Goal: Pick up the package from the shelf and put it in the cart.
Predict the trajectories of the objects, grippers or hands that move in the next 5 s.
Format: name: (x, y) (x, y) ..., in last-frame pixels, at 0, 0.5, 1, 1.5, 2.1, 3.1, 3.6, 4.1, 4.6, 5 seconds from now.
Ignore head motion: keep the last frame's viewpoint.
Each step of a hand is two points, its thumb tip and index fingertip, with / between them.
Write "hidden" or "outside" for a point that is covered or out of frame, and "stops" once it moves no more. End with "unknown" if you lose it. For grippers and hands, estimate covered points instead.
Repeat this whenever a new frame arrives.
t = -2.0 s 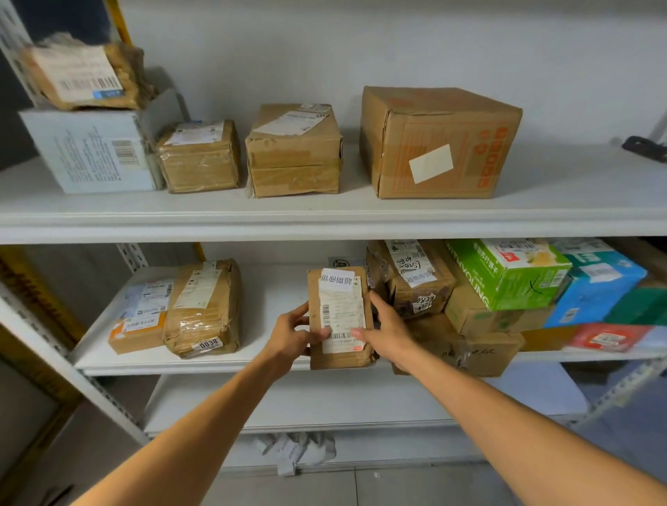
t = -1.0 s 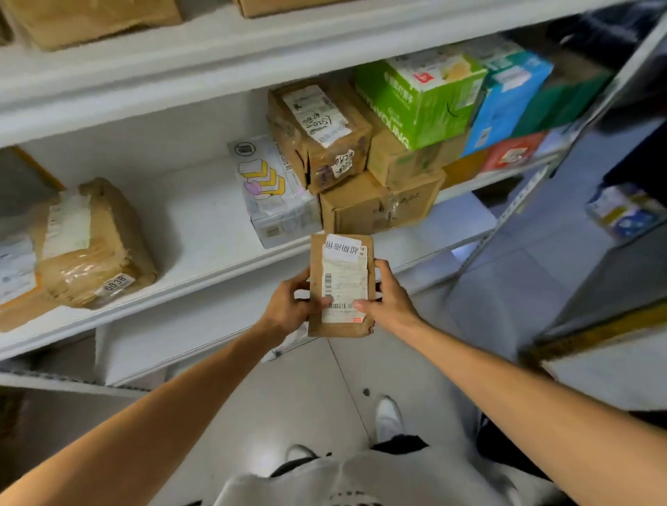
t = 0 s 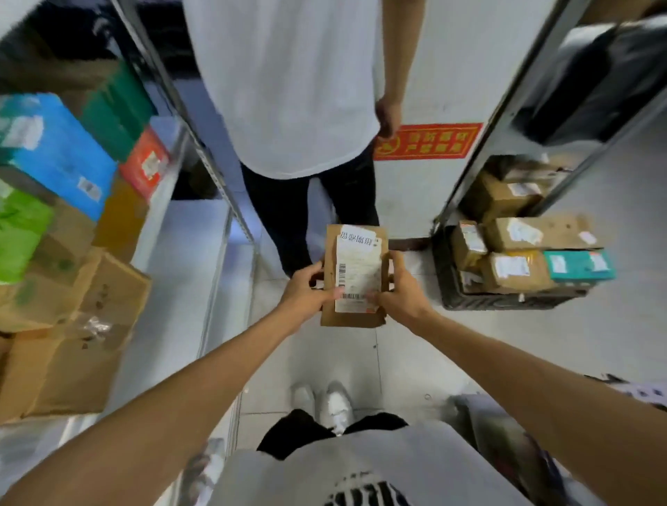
small flat cardboard parcel with white label: (354, 275) (498, 246) (578, 208) (543, 183) (485, 217) stops
left hand: (344, 289)/(335, 259) (474, 253)/(486, 234) (555, 213)/(564, 203) (531, 191)/(532, 184) (479, 225)/(481, 218) (490, 224)/(469, 225) (528, 199)/(531, 194) outside outside outside
right hand: (368, 292)/(378, 257) (499, 264)/(538, 242) (575, 224)/(611, 212) (546, 193)/(565, 186) (493, 226)/(493, 224) (498, 225)/(503, 223) (545, 202)/(554, 205) outside outside outside

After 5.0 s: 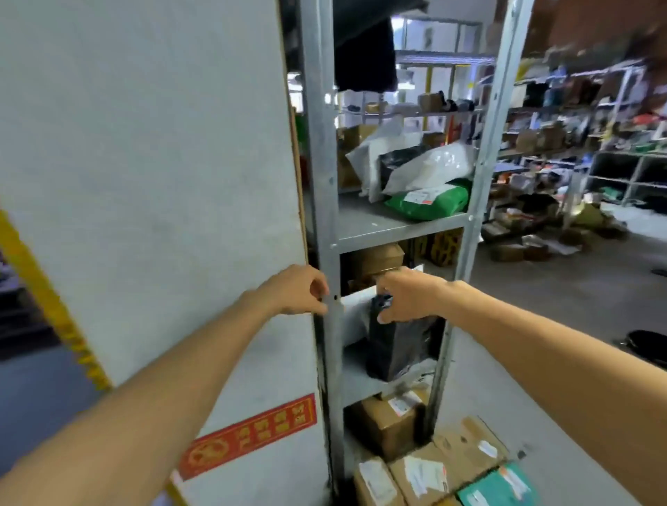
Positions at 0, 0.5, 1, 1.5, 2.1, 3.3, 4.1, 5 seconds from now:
left hand: (325, 311)/(327, 297) outside unknown
right hand: (380, 317)/(386, 298) outside unknown

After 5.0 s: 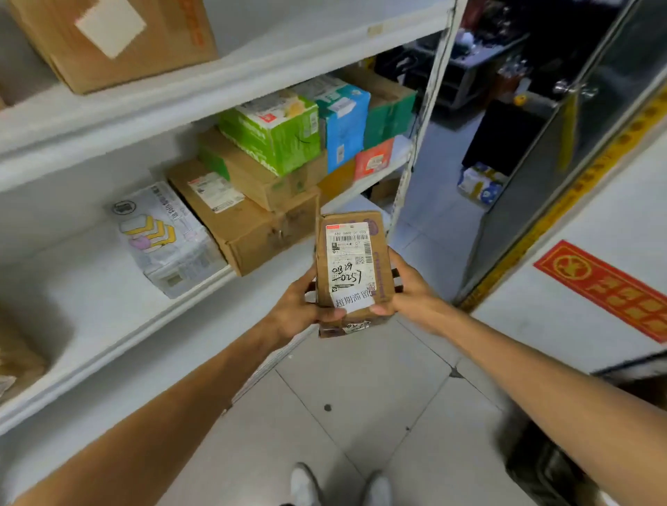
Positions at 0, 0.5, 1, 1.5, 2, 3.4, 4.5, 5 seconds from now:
brown cardboard box with handwritten label: (353, 271) (612, 319) outside outside outside outside outside outside
left hand: (344, 317)/(336, 264) (564, 339)/(590, 290) outside outside outside outside outside outside
right hand: (374, 308)/(372, 251) (606, 368)/(658, 328) outside outside outside outside outside outside

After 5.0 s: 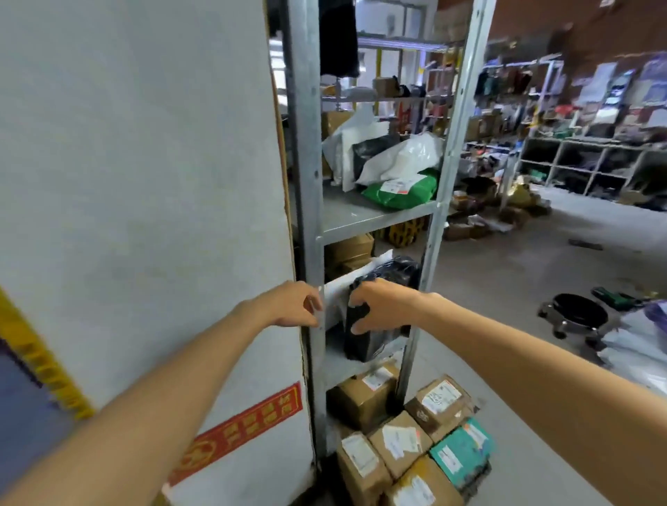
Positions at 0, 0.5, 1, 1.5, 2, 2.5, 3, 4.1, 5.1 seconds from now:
left hand: (318, 324)/(321, 311) outside unknown
right hand: (352, 329)/(357, 312) outside unknown

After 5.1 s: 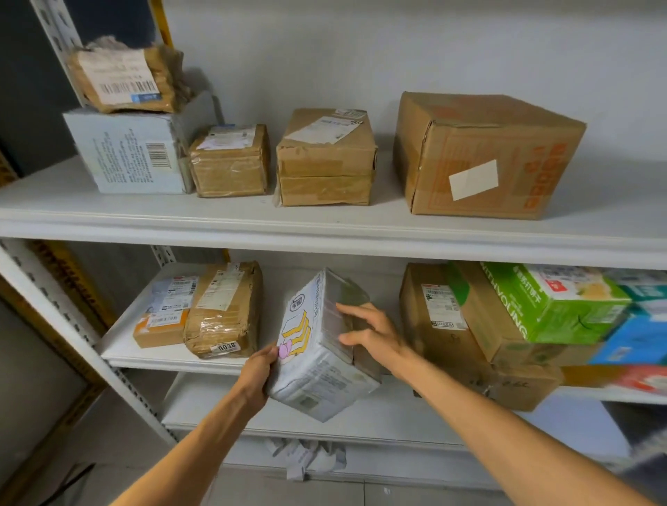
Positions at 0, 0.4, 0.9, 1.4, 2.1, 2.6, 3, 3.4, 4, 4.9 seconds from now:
white box with cartoon toast print: (323, 344) (333, 314) (324, 332) (312, 313) stops
green and white biscuit box: (552, 300) (552, 300) (552, 300) (552, 300) (552, 300) (552, 300) (552, 300) (554, 301) (549, 319) (551, 384)
left hand: (281, 350)/(296, 346) (284, 293)/(305, 294) (303, 334)/(286, 329) (287, 320)/(283, 306) (303, 322)/(295, 299) (413, 320)/(401, 295) (535, 346)/(502, 315) (562, 326)/(521, 290) (571, 329)/(536, 313) (553, 461)/(537, 365)
right hand: (338, 339)/(334, 305) (359, 290)/(351, 301) (343, 326)/(360, 324) (327, 326)/(340, 296) (329, 317)/(345, 296) (452, 342)/(455, 317) (629, 375)/(624, 348) (618, 319)/(626, 298) (593, 334)/(599, 315) (621, 464)/(616, 383)

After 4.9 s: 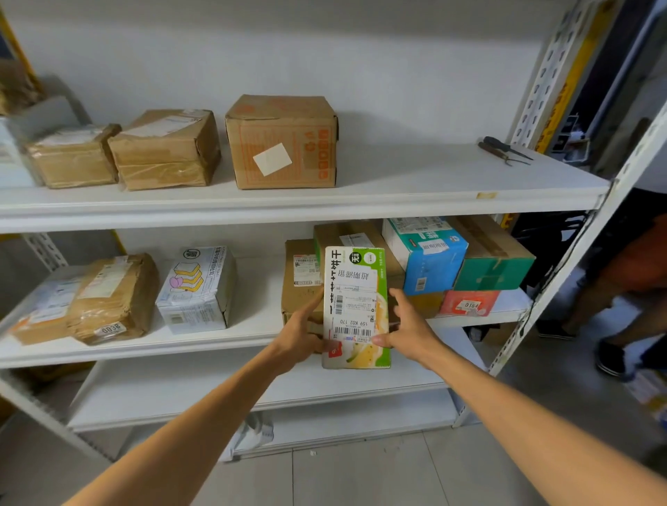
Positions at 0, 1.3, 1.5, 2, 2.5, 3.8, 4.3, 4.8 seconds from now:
green and white biscuit box: (356, 307) (461, 322) (524, 349) outside hidden hidden outside hidden
left hand: (330, 349)/(330, 289) (431, 356)/(439, 300) (483, 370)/(504, 324) outside unknown
right hand: (374, 343)/(382, 294) (473, 368)/(493, 311) (524, 391)/(562, 340) outside unknown

